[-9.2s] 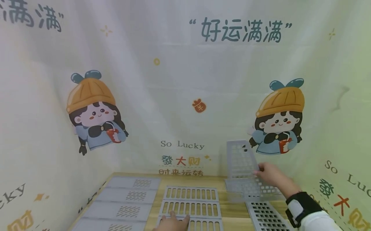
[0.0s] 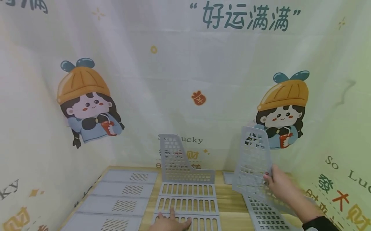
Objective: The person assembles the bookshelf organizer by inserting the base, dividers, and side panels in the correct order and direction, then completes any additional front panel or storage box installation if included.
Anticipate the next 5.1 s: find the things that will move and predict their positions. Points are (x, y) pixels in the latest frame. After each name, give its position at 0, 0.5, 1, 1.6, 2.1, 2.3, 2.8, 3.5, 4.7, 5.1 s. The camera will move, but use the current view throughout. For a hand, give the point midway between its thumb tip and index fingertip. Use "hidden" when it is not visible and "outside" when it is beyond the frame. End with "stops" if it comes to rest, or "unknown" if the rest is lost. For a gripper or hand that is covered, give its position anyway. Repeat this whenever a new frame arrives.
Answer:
gray lattice divider panel: (257, 170) (235, 175) (232, 178) (224, 178) (201, 176) (195, 175) (175, 175) stops
right hand: (255, 170) (235, 174) (231, 174) (225, 175) (207, 176) (201, 175) (185, 173) (181, 177) (237, 192) (258, 210)

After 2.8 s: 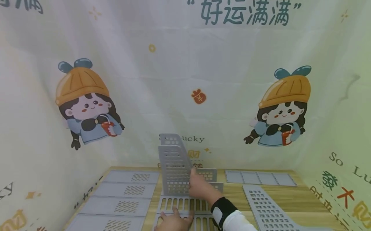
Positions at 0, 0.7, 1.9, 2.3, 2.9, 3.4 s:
gray lattice divider panel: (268, 212) (268, 212) (268, 212) (269, 220) stops
right hand: (186, 172) (182, 177) (239, 191) (261, 208) (261, 208) (262, 205)

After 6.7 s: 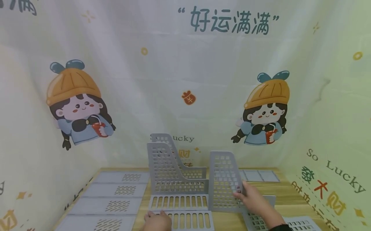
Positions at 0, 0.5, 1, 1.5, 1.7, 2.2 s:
gray lattice divider panel: (228, 186) (228, 188) (228, 187) (224, 189) (216, 188) (195, 187)
right hand: (226, 182) (225, 184) (225, 182) (223, 186) (214, 186) (196, 182)

